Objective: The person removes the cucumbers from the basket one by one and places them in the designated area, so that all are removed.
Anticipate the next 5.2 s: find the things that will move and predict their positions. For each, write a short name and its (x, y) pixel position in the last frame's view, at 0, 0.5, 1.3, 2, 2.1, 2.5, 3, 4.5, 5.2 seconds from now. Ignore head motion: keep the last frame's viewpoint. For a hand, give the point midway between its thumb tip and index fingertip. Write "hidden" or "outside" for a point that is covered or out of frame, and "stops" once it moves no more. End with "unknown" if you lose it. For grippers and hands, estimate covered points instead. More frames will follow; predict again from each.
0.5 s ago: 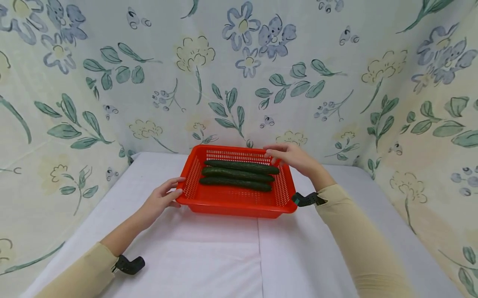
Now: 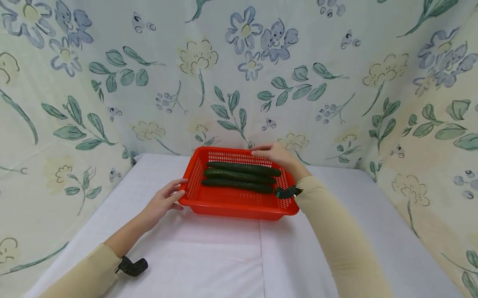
right hand: (255, 151) (248, 153) (248, 160) (245, 165) (245, 166) (245, 167) (246, 169) (247, 172) (247, 174)

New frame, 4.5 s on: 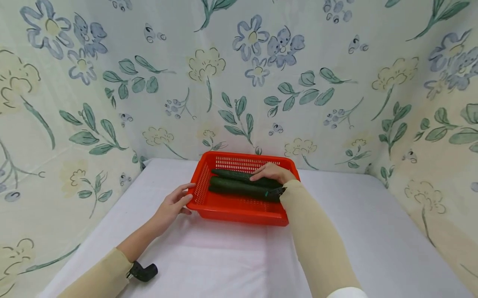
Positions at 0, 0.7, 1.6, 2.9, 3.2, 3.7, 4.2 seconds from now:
dark green cucumber: (246, 177) (246, 178) (246, 174) (269, 159) (285, 159) (308, 161) (326, 168)
right hand: (254, 176) (254, 178) (251, 175) (273, 159) (288, 158) (310, 162) (329, 168)

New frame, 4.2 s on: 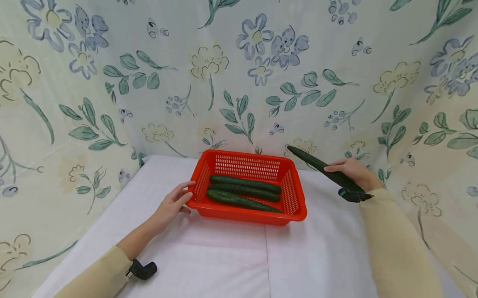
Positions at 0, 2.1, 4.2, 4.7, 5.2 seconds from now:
dark green cucumber: (326, 169) (360, 198) (362, 200) (365, 204) (365, 204)
right hand: (329, 169) (373, 201) (371, 201) (373, 193) unknown

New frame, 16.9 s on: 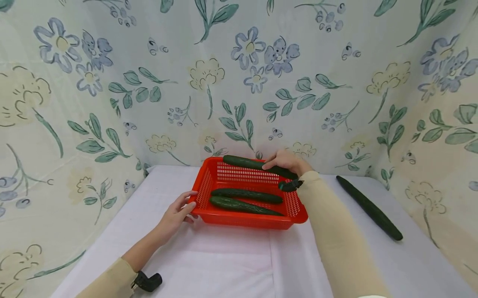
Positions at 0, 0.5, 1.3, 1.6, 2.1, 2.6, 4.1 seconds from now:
dark green cucumber: (261, 166) (275, 159) (302, 158) (311, 161) (324, 166) (339, 177) (351, 199)
right hand: (266, 167) (280, 160) (307, 159) (315, 162) (328, 167) (343, 176) (361, 199)

